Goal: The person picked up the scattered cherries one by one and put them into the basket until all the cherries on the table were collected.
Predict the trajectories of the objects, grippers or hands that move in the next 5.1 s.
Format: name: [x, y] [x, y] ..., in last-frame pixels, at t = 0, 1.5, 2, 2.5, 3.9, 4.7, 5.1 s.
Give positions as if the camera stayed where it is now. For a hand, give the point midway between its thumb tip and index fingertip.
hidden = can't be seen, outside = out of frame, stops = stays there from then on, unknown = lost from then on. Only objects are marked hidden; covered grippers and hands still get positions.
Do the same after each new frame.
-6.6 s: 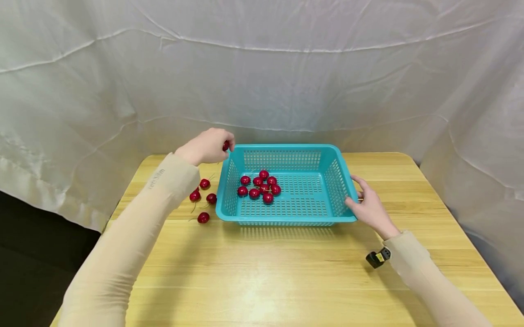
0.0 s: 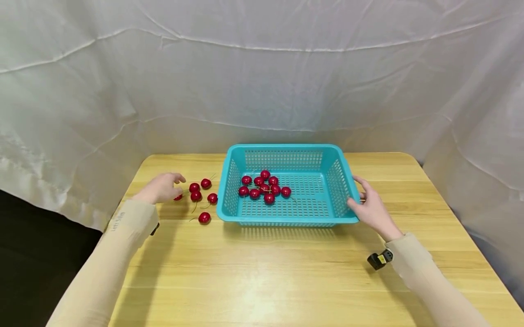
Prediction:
red cherry: [178, 196] hidden [178, 198] [180, 200] [174, 191] [178, 174] [188, 160]
left hand: [185, 186] [187, 194] [184, 201] [184, 205] [182, 197] [180, 180] [191, 166]

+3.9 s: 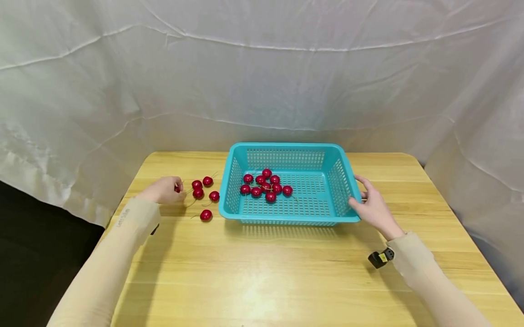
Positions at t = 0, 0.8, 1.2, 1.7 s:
red cherry: [177, 188] [180, 172] [190, 158] hidden
left hand: [185, 194] [183, 178] [193, 164] unknown

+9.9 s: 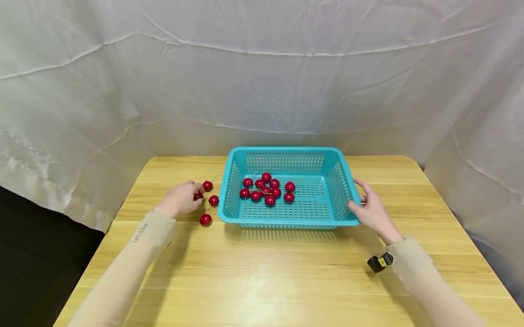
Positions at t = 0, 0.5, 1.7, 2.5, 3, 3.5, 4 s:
left hand: [204, 197] [205, 199] [206, 199] [206, 204] [205, 206] [200, 207] [192, 199]

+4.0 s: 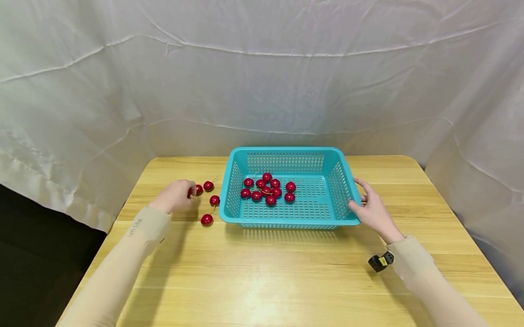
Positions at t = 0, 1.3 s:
red cherry: [191, 192] [219, 145]
left hand: [194, 199] [219, 153]

